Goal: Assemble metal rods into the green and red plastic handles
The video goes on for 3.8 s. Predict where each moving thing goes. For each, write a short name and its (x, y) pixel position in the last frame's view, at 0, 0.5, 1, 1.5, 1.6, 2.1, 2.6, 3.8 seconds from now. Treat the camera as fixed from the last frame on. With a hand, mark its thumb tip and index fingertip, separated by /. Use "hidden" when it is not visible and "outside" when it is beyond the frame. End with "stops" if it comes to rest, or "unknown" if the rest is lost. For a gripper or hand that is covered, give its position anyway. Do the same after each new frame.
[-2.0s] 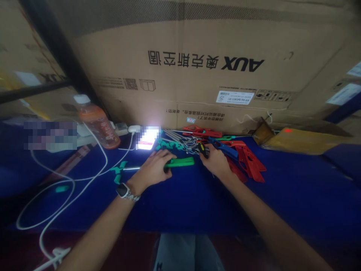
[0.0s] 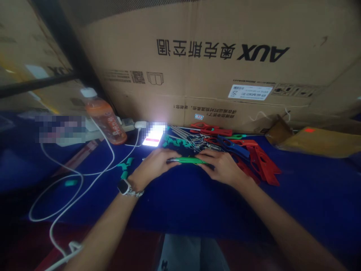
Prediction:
right hand: (199, 163)/(194, 159) (192, 164)/(189, 158) (195, 165)/(188, 157) (196, 165)/(188, 159) (196, 165)/(189, 159) (195, 165)/(187, 156) (194, 165)/(187, 157) (189, 165)/(184, 153)

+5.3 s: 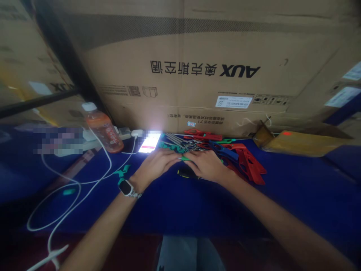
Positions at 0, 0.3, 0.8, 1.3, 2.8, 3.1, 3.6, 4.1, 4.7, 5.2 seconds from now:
green plastic handle with metal rod: (186, 159) (192, 145) (188, 150) (185, 149) (179, 150) (177, 151) (175, 154) (178, 154) stops
left hand: (181, 161)/(184, 158) (174, 139)/(169, 133) (190, 139)/(189, 143) (184, 137)/(189, 145) (176, 136)/(181, 144) (172, 135)/(177, 144) (170, 136)/(175, 147) (174, 137)/(180, 147) (177, 137)/(183, 148) (178, 138)/(184, 148)
right hand: (186, 162)/(186, 160) (188, 146)/(186, 150) (184, 151)/(183, 155) (183, 156)/(182, 160) (180, 160)/(186, 167) (180, 165)/(187, 172) (178, 168)/(183, 174) (177, 162)/(183, 166) (182, 159)/(180, 162) (182, 159)/(182, 165)

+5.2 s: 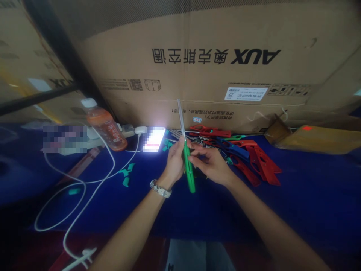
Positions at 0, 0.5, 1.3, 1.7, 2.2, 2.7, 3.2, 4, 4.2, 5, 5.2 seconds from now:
green plastic handle with metal rod: (187, 153) (184, 151) (185, 153) (185, 153) (186, 152) (182, 150) (187, 148) (179, 150) (180, 152) (187, 155) (188, 155)
black and yellow screwdriver: hidden hidden hidden hidden hidden hidden hidden (198, 176) (202, 164) (231, 152) (229, 153)
left hand: (184, 135)/(190, 146) (180, 135)/(187, 144) (183, 135)/(189, 146) (181, 136)/(189, 146) (182, 137)/(190, 147) (177, 135)/(185, 143) (182, 138)/(190, 142) (179, 132)/(184, 147) (178, 132)/(183, 146) (185, 138)/(192, 151) (186, 139)/(192, 151)
right hand: (188, 158)/(189, 164) (187, 163)/(187, 165) (186, 159)/(186, 162) (187, 160)/(186, 162) (189, 158)/(187, 163) (186, 161)/(186, 159) (191, 156)/(194, 161) (195, 178)/(195, 172) (197, 163)/(199, 159) (211, 142)/(205, 156) (209, 144)/(204, 157)

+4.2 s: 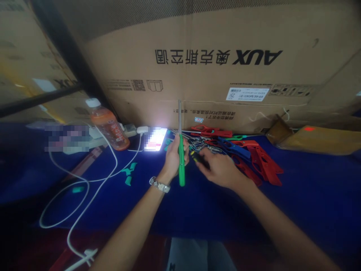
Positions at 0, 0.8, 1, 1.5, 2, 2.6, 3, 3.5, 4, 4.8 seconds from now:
green plastic handle with metal rod: (182, 151) (189, 154) (189, 154) (191, 156) (189, 154) (187, 153) (187, 150) (187, 148) (188, 148) (190, 148)
black and yellow screwdriver: (204, 163) (233, 151) (230, 152) (226, 153) (233, 155) (217, 150) (203, 160) hidden hidden hidden
left hand: (181, 131)/(185, 145) (187, 137)/(193, 151) (188, 138)/(194, 151) (188, 138)/(195, 152) (189, 138)/(193, 152) (188, 137)/(191, 148) (182, 137)/(189, 146) (179, 135)/(191, 148) (182, 136)/(190, 146) (184, 136)/(194, 149)
right hand: (199, 162)/(200, 158) (213, 141)/(207, 155) (211, 143)/(206, 156) (205, 144)/(203, 158) (212, 143)/(205, 158) (201, 146)/(212, 162) (196, 159)/(200, 159) (190, 165)/(195, 167) (191, 159)/(194, 163) (193, 157)/(196, 162)

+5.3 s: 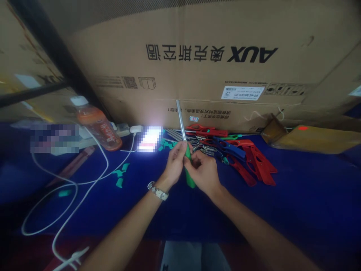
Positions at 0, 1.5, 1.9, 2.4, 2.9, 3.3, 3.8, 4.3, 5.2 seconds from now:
green plastic handle with metal rod: (187, 153) (127, 203) (174, 160) (176, 165) (182, 172) (182, 171) (180, 169) (178, 168) (178, 167)
small green plastic collar: hidden hidden (212, 133) (214, 131) (209, 128) (207, 125) (202, 123) (202, 121) (199, 114)
left hand: (187, 142)/(191, 150) (143, 175)/(145, 185) (183, 158)/(178, 165) (186, 162)/(183, 168) (191, 161)/(191, 171) (191, 160)/(192, 169) (191, 158)/(190, 167) (189, 156)/(188, 166) (187, 156)/(187, 164)
right hand: (184, 158)/(192, 166) (165, 160)/(160, 161) (213, 125)/(212, 130) (218, 125)/(215, 128) (211, 127)/(211, 125) (208, 125)/(206, 123) (200, 124)/(197, 122) (199, 120)/(196, 120) (194, 118)/(189, 120)

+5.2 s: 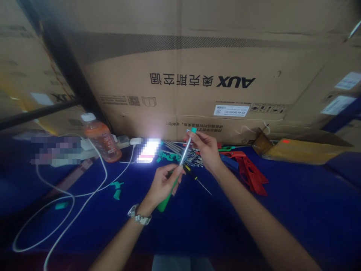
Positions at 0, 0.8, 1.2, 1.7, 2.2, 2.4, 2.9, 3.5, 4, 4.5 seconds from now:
green plastic handle with metal rod: (175, 178) (165, 172) (166, 169) (166, 170) (167, 169) (168, 171) (172, 167) (172, 171) (175, 170) (176, 169)
small green plastic collar: (194, 130) (190, 134) (199, 139) (197, 143) (200, 144) (199, 143) (183, 136) (174, 162) (179, 159) (179, 163)
left hand: (184, 167)/(184, 175) (171, 165)/(172, 160) (173, 168)/(174, 161) (173, 167)/(175, 161) (172, 168)/(175, 162) (175, 168)/(178, 165) (179, 159)/(180, 167) (180, 167)/(168, 159) (181, 162)/(176, 160) (182, 169)/(176, 167)
right hand: (190, 133)/(186, 135) (187, 129)/(191, 137) (192, 137)/(199, 149) (214, 129)/(205, 136) (206, 127)/(194, 134) (202, 135)/(193, 141) (177, 134)/(171, 142) (170, 153)/(170, 163) (177, 152)/(177, 162) (177, 156)/(185, 161)

